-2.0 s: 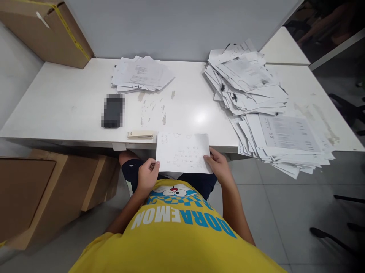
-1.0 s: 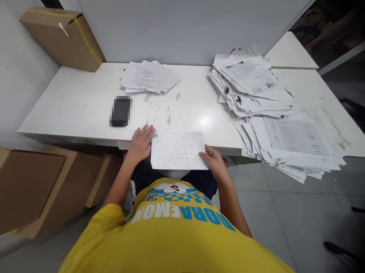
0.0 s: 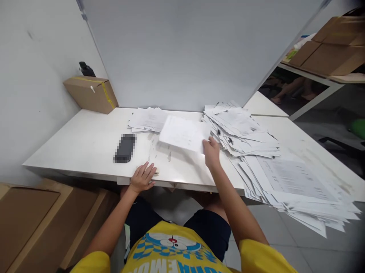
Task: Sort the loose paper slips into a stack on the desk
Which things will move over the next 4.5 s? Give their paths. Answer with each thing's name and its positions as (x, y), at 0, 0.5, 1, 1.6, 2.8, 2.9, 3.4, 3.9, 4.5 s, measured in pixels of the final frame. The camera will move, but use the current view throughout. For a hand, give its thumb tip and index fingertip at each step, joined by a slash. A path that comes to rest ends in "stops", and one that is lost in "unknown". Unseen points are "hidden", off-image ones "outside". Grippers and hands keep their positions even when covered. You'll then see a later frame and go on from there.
white paper slip with handwriting: (184, 133) (155, 122) stops
pale printed paper slip: (291, 177) (291, 177) (291, 177) (291, 177) (308, 181) (318, 185) (270, 187) (200, 185) (180, 185)
cream stapler: (147, 172) (147, 168) (147, 165) (149, 162) (150, 162) (150, 162) (148, 166) stops
left hand: (156, 181)/(156, 168) (153, 177)/(153, 164) (153, 172)/(154, 161) (152, 170)/(155, 162) (154, 170)/(151, 159) (154, 170)/(151, 159) (167, 195)/(170, 189) (180, 188)/(178, 184) (149, 185)/(146, 180)
right hand: (202, 138)/(201, 137) (174, 129)/(177, 123) (233, 127)/(242, 122) (298, 168)/(323, 175) (358, 209)/(356, 206) outside (309, 203)/(311, 197) (221, 193)/(221, 188) (204, 191)/(204, 185)

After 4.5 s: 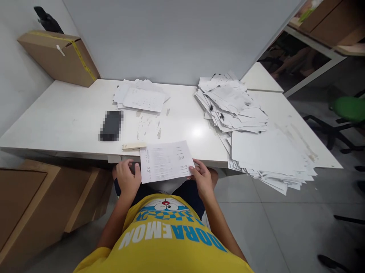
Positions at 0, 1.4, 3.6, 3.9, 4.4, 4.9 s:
pale printed paper slip: (167, 161) (164, 158) (139, 95) stops
left hand: (137, 163)/(133, 159) (141, 150)/(144, 145) (143, 151)/(142, 142) stops
right hand: (189, 165)/(190, 160) (187, 161)/(187, 159) (153, 94)/(154, 90) (218, 102)/(225, 94) (232, 107)/(228, 109) (227, 105)/(235, 99)

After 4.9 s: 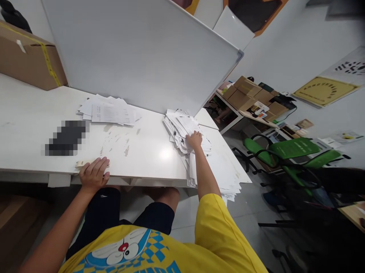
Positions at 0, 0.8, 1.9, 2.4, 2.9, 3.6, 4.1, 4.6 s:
printed form slip with black smudges: (185, 126) (188, 126) (153, 200) (160, 161) (157, 155) (143, 180) (138, 179) (133, 177)
left hand: (108, 171)/(109, 161) (108, 172)/(108, 161) (130, 195)/(132, 191) (131, 159)/(128, 163) (134, 157)/(130, 161) (114, 190)/(114, 181) (108, 189)/(109, 177) (101, 172)/(106, 161)
right hand: (188, 135)/(193, 132) (197, 141)/(196, 140) (179, 198)/(182, 191) (180, 159)/(181, 154) (173, 159)/(171, 159) (161, 180)/(162, 173) (158, 180)/(160, 173) (154, 175)/(156, 166)

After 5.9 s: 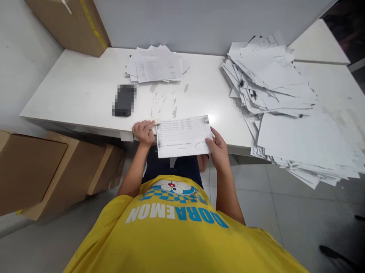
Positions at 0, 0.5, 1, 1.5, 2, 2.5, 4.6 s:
printed form slip with black smudges: (184, 136) (185, 140) (208, 134) (161, 71) stops
right hand: (206, 138)/(209, 128) (207, 144)/(214, 131) (228, 140)/(233, 129) (180, 74)/(184, 70) (225, 88)/(229, 81) (245, 137)/(263, 132) unknown

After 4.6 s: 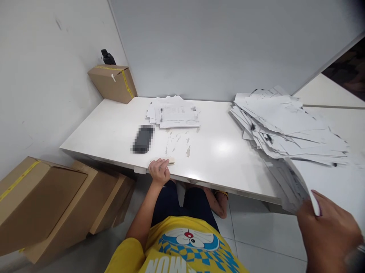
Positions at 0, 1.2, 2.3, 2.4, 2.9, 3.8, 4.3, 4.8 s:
paper slip with dense table and logo: hidden (332, 175) (213, 190) (213, 190) (209, 169) (211, 153) (202, 166) (200, 174)
left hand: (165, 166)/(167, 161) (169, 170)/(167, 162) (189, 188)/(187, 181) (191, 190)/(191, 185) (180, 168)/(182, 164) (188, 162)/(186, 156) (171, 160)/(172, 151) (174, 162)/(173, 153)

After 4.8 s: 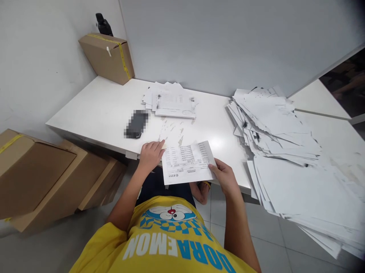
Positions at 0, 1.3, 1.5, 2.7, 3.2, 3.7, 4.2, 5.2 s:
paper slip with dense table and logo: (188, 163) (212, 155) (267, 128) (178, 94) (175, 98) (170, 99) stops
cream stapler: (154, 147) (153, 152) stops
right hand: (209, 164)/(205, 159) (231, 161)/(230, 158) (265, 145)/(270, 142) (192, 97)/(194, 90) (190, 116)/(192, 107) (178, 114)/(179, 108) (235, 148)/(245, 140) (251, 178)/(256, 170)

